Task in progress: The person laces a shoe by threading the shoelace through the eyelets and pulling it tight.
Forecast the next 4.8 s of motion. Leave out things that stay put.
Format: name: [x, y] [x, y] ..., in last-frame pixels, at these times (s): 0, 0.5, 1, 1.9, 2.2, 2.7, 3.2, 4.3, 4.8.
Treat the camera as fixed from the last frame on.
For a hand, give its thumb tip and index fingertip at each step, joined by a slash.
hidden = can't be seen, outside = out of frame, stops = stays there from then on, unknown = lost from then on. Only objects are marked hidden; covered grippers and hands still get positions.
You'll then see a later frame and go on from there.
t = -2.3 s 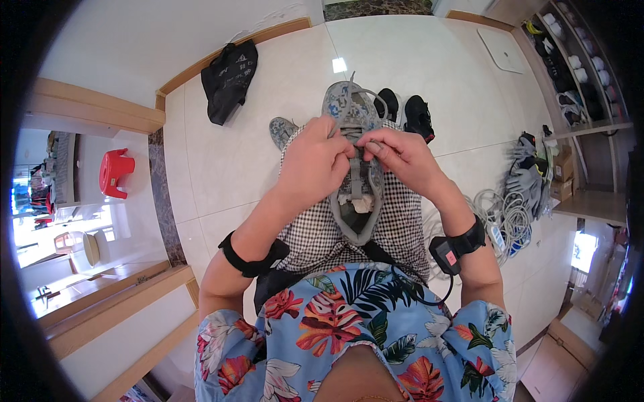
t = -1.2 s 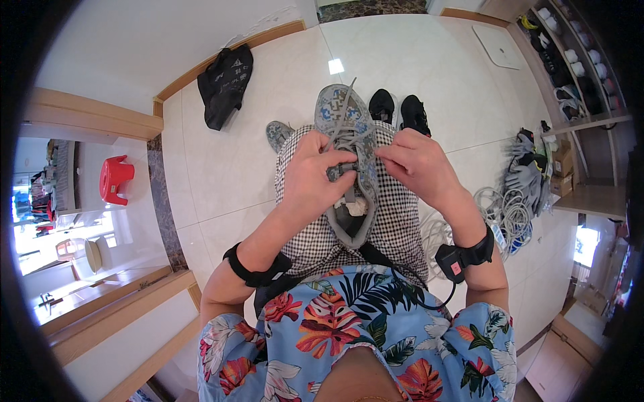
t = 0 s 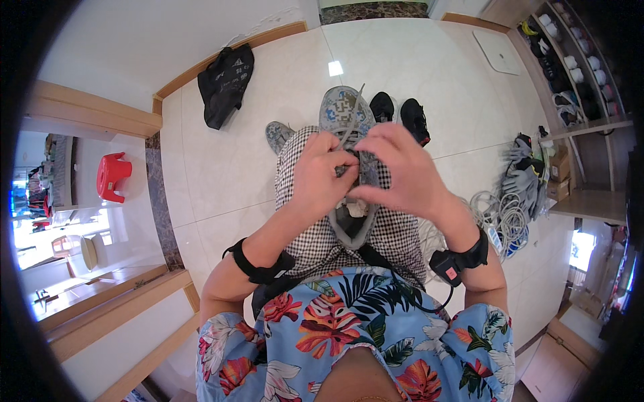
gray camouflage sneaker: [350, 165] [351, 165] [352, 167] [354, 165] [352, 166] [351, 165] [352, 165] [360, 168] [362, 173]
gray shoelace: [350, 140] [350, 145] [352, 144] [356, 143] [354, 143] [354, 144] [353, 146] [362, 151] [358, 158]
left hand: [352, 172]/[351, 163] [346, 179]/[342, 173] [330, 181]/[334, 169] [337, 176]/[345, 162] [339, 178]/[345, 161] [348, 181]/[341, 162] [341, 197]/[341, 164] [343, 186]/[353, 171] [347, 185]/[352, 175]
right hand: [362, 183]/[361, 148] [372, 181]/[366, 167] [381, 175]/[379, 168] [387, 171]/[386, 168] [379, 169]/[377, 167] [368, 163]/[365, 163] [368, 165]/[365, 166] [378, 167]/[376, 159] [369, 171]/[368, 164]

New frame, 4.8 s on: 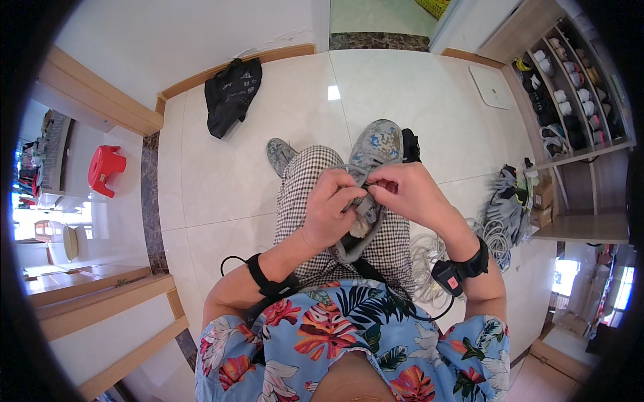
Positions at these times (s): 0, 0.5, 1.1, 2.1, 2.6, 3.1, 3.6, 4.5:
gray camouflage sneaker: [367, 191] [369, 193] [373, 188] [365, 163] stops
gray shoelace: [365, 177] [358, 178] [365, 168] [367, 158] [366, 149] [366, 167] [363, 158] [335, 171]
left hand: [352, 201]/[359, 192] [350, 202]/[353, 186] [368, 179]/[366, 169] [338, 209]/[333, 209] [354, 172]/[347, 166] [324, 259]/[326, 253] [330, 221]/[327, 215] [309, 108]/[320, 106]
right hand: [375, 190]/[373, 183] [357, 177]/[359, 173] [369, 182]/[372, 165] [389, 167]/[392, 165] [383, 173]/[385, 167] [388, 171]/[389, 166] stops

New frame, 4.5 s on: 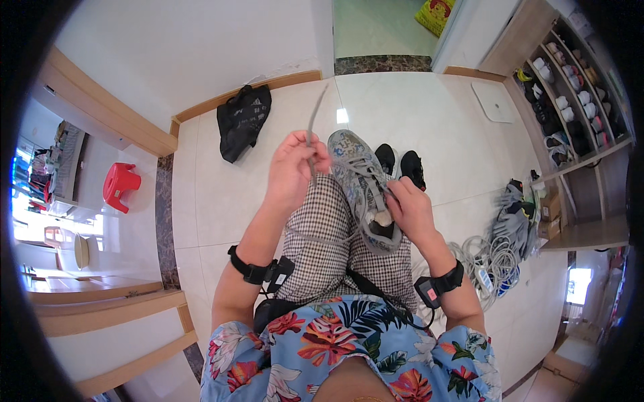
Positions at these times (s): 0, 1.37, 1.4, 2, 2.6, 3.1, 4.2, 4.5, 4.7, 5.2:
gray shoelace: [334, 196] [362, 172] [363, 171] [361, 179] [364, 176] [378, 177] [364, 184] [365, 184] [366, 185] [373, 185]
left hand: [308, 139]/[318, 136] [370, 195]/[377, 179] [371, 195]/[378, 180] [348, 182]/[351, 175] [360, 189]/[358, 186] [378, 190]/[379, 187] [353, 190]/[354, 187] [355, 189]/[356, 186] [356, 194]/[357, 192] [363, 194]/[363, 191]
right hand: [389, 196]/[389, 186] [383, 202]/[377, 190] [383, 202]/[377, 190] [384, 198]/[377, 184] [388, 196]/[382, 182] [396, 194]/[388, 180] [383, 211]/[385, 192] [385, 199]/[384, 187] [388, 199]/[385, 188] [401, 205]/[393, 191]

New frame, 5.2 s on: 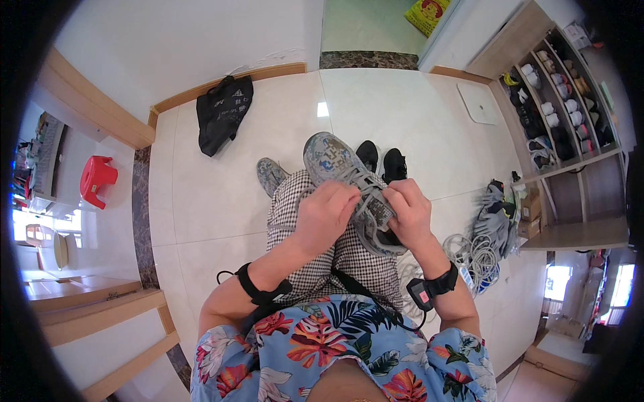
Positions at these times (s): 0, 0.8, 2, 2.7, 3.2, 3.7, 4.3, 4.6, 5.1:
left hand: [355, 195]/[355, 192] [359, 205]/[361, 200] [355, 197]/[359, 191] [354, 204]/[355, 200] [353, 204]/[350, 200] [363, 224]/[359, 196] [360, 225]/[355, 192] [359, 226]/[356, 195] [346, 209]/[352, 195]
right hand: [391, 206]/[385, 193] [387, 212]/[385, 202] [380, 213]/[376, 204] [376, 225]/[370, 215] [375, 224]/[371, 215] [384, 214]/[379, 202] [375, 204]/[371, 197] [372, 207]/[369, 199] [367, 203]/[366, 193]

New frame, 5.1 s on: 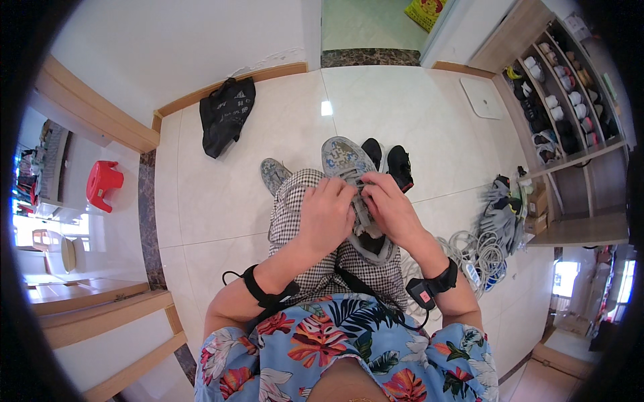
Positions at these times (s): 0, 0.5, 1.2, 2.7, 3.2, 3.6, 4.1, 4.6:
gray shoelace: [357, 185] [354, 187] [352, 185] [364, 193] [369, 199] [369, 199] [367, 200] [371, 207]
left hand: [347, 207]/[352, 194] [345, 199]/[345, 193] [345, 200]/[344, 192] [335, 218]/[342, 187] [338, 223]/[340, 211] stops
right hand: [368, 201]/[367, 191] [360, 206]/[363, 192] [356, 185]/[361, 184] [371, 216]/[383, 198] [378, 228]/[386, 212] [381, 230]/[386, 223] [378, 230]/[381, 228] [383, 241]/[386, 239]

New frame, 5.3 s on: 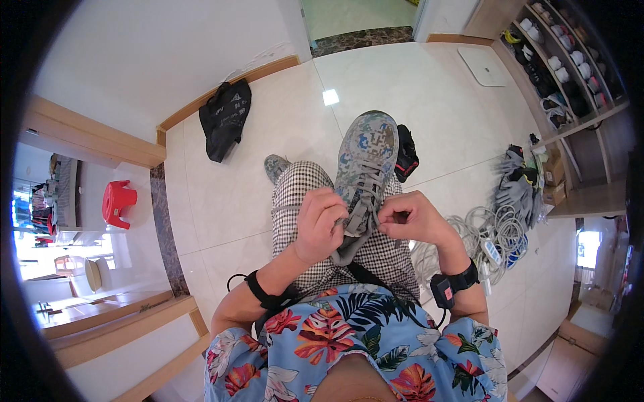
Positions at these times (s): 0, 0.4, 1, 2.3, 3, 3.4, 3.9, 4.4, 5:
gray camouflage sneaker: [360, 188] [361, 187] [359, 191] [353, 197] stops
gray shoelace: [367, 192] [369, 188] [368, 182] [354, 187] [356, 183] [356, 178] [347, 186] [364, 175] [340, 174]
left hand: [337, 215]/[343, 211] [336, 212]/[343, 207] [332, 209]/[340, 202] stops
right hand: [381, 231]/[384, 227] [385, 203]/[390, 192] [402, 164]/[405, 156] [364, 196]/[357, 186] [371, 178]/[360, 166] [372, 169]/[369, 162] [363, 194]/[356, 188] [384, 151]/[383, 147] [355, 191]/[351, 185]

